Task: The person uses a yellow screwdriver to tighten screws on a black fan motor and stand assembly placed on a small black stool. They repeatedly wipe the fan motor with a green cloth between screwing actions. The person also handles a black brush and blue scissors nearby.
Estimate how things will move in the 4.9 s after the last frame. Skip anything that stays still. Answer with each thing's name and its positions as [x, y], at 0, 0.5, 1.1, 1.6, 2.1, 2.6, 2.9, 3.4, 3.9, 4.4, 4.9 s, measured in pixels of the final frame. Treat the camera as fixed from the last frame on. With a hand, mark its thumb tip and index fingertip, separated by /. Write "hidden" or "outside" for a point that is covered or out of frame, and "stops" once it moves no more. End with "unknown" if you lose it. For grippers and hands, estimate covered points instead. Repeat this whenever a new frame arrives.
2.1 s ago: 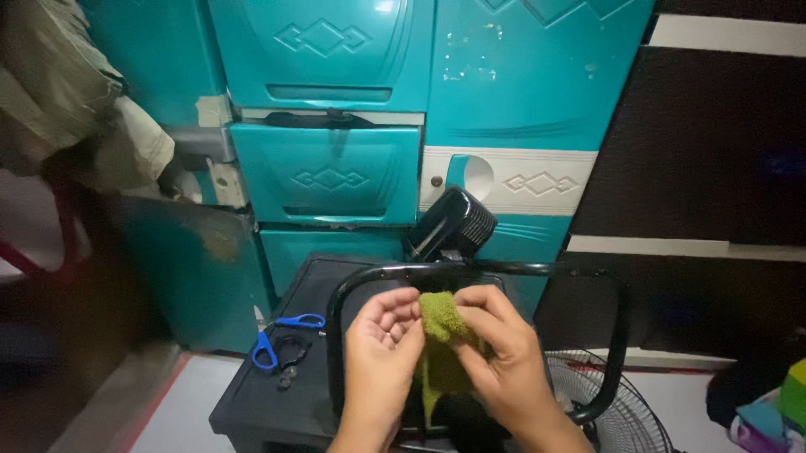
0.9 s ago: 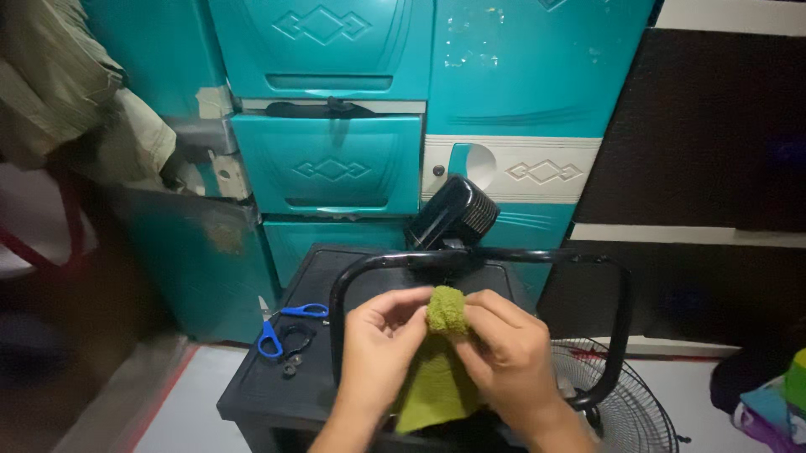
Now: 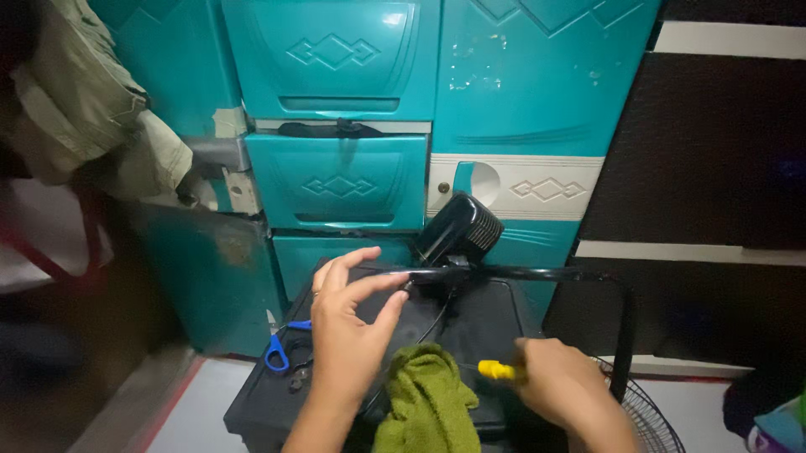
yellow screwdriver: [499, 370] [496, 354] [488, 366] [486, 373] [530, 361] [515, 345] [520, 351] [516, 344] stops
small metal screw: [409, 283] [379, 282] hidden hidden hidden [403, 280] stops
left hand: [402, 300]/[402, 275] [371, 295]/[371, 278] [383, 286]/[377, 278] [376, 281]/[378, 271] [386, 281]/[378, 261] [393, 283]/[395, 273] [396, 278]/[398, 270] [406, 295]/[403, 265] stops
right hand: [520, 384]/[519, 368] [515, 380]/[525, 361] [504, 390]/[506, 363] [505, 399]/[510, 373] [561, 393]/[559, 353] [547, 386]/[558, 354] [553, 384]/[566, 354] [543, 393]/[557, 348] [542, 399]/[554, 345] [548, 396]/[562, 344] [550, 414]/[542, 360]

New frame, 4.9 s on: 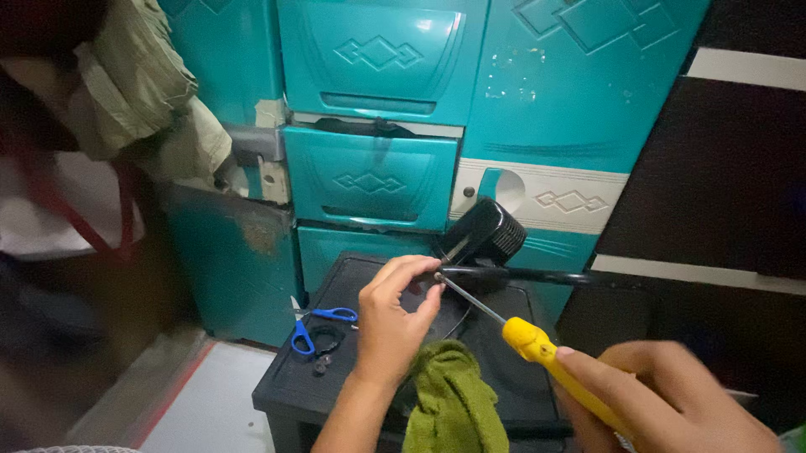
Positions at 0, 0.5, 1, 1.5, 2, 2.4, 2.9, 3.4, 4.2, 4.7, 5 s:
yellow screwdriver: [538, 345] [541, 344] [538, 348] [542, 344] [535, 341] [528, 329] [517, 319] [521, 309] [494, 320] [526, 326] [563, 304]
black fan motor and stand assembly: [491, 273] [475, 276] [473, 277] [474, 279] [472, 280] [473, 280] [469, 283] [471, 283] [462, 282] [452, 284] [449, 282]
right hand: [569, 411]/[564, 361] [572, 405]/[574, 354] [582, 415]/[581, 364] [576, 410]/[578, 359] [569, 405]/[575, 349] [574, 395]/[582, 350] [565, 380]/[560, 313] [561, 375]/[598, 322] [549, 393]/[505, 329] [595, 384]/[550, 333] [611, 360]/[642, 313]

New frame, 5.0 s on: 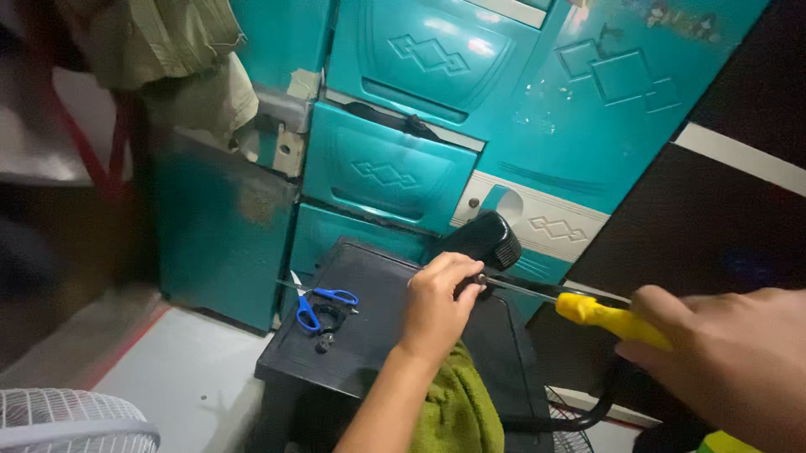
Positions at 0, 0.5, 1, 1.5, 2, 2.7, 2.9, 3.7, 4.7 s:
yellow screwdriver: [587, 311] [552, 302] [574, 302] [577, 316] [590, 282] [628, 313] [638, 319] [556, 298] [537, 353]
black fan motor and stand assembly: [489, 278] [481, 274] [494, 277] [501, 281] [519, 283] [525, 281] [535, 279] [535, 287] [515, 281]
left hand: [479, 286]/[480, 264] [478, 282]/[479, 264] [480, 292]/[479, 270] [487, 294]/[486, 275] [473, 292]/[476, 271] [467, 283]/[468, 266] [462, 286]/[471, 259] [481, 294]/[478, 275] [474, 292]/[480, 265]
right hand: [624, 360]/[652, 326] [601, 357]/[591, 291] [631, 353]/[596, 289] [617, 365]/[595, 295] [630, 320]/[614, 263] [658, 351]/[662, 310] [659, 358]/[658, 332] [572, 341]/[551, 338] [588, 403]/[584, 361]

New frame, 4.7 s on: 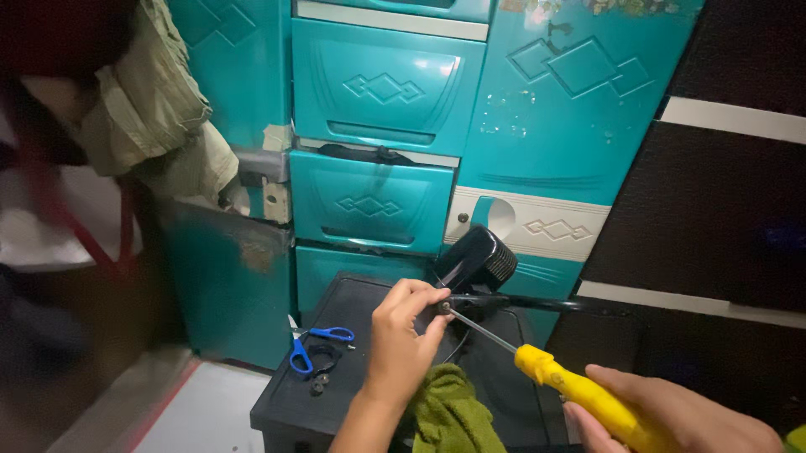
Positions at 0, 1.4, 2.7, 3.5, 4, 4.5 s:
yellow screwdriver: [544, 367] [508, 321] [513, 321] [510, 321] [509, 336] [500, 336]
black fan motor and stand assembly: [485, 301] [450, 300] stops
right hand: [606, 417]/[596, 370] [537, 362]/[555, 322] [570, 373]/[630, 335] [582, 360]/[530, 286] [568, 410]/[527, 349] [531, 399]/[485, 339]

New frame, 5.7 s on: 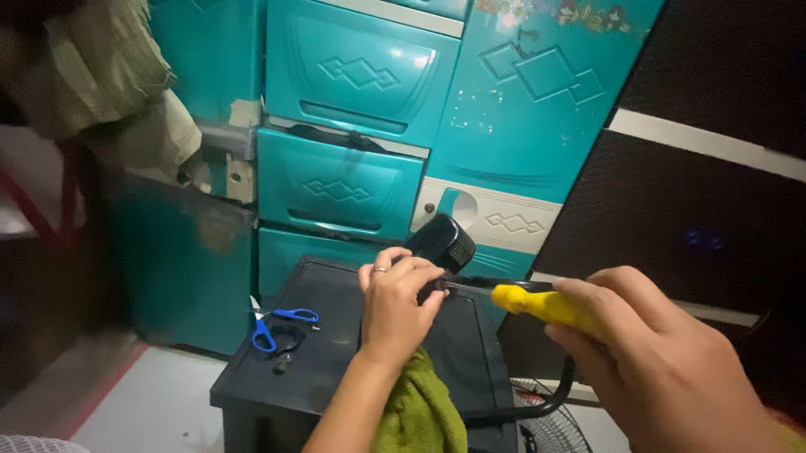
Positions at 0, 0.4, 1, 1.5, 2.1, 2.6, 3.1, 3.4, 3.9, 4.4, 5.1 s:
yellow screwdriver: [518, 299] [512, 296] [499, 293] [500, 303] [498, 300] [510, 313] [508, 311] [506, 310] [511, 354] [473, 361] [498, 324]
left hand: [444, 293]/[441, 275] [439, 292]/[435, 272] [439, 295]/[442, 273] [441, 292]/[441, 273] [439, 291]/[440, 271] [439, 292]/[436, 272] [439, 295]/[439, 256] [438, 294]/[438, 274] [433, 299]/[430, 277] [416, 293]/[418, 267] [418, 288]/[422, 264]
right hand: [553, 343]/[561, 290] [537, 341]/[537, 282] [529, 336]/[548, 295] [531, 352]/[548, 316] [537, 350]/[577, 317] [560, 378]/[604, 348] [551, 381]/[578, 338] [521, 354]/[539, 297] [540, 400]/[573, 374] [493, 421]/[521, 403] [537, 391]/[550, 335]

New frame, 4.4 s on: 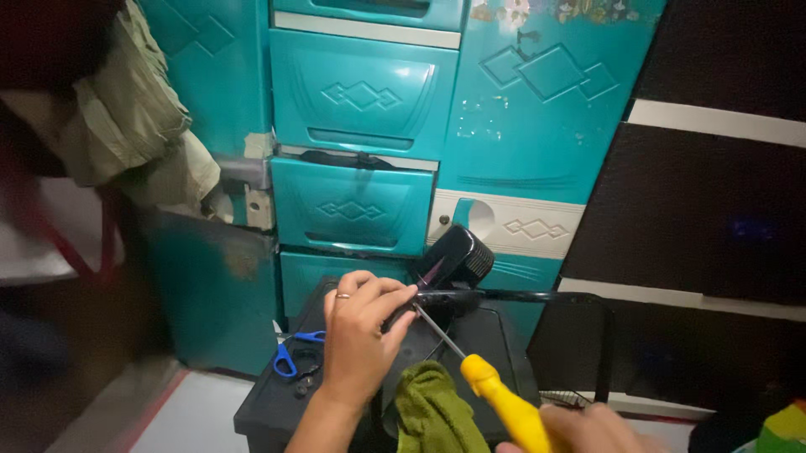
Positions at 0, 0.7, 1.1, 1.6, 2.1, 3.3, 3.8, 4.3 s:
yellow screwdriver: [487, 381] [505, 344] [502, 343] [505, 342] [514, 353] [607, 373] [602, 388] [598, 383]
black fan motor and stand assembly: [463, 296] [460, 292] [452, 298] [448, 300] [437, 303] [469, 299] [470, 289] [478, 290]
small metal screw: [417, 306] [422, 301] [422, 306] [421, 307] [425, 309] [484, 321] [484, 314] [480, 314]
left hand: [413, 316]/[413, 289] [418, 310]/[418, 285] [421, 314]/[418, 292] [421, 313]/[417, 289] [425, 313]/[425, 290] [473, 302]/[487, 307] [478, 299]/[494, 313] [474, 300]/[481, 303]
right hand: [510, 449]/[543, 426] [550, 419]/[564, 354] [539, 410]/[561, 348] [574, 430]/[570, 350] [573, 417]/[631, 415] [686, 446]/[677, 385] [677, 448]/[655, 401] [664, 408]/[660, 408]

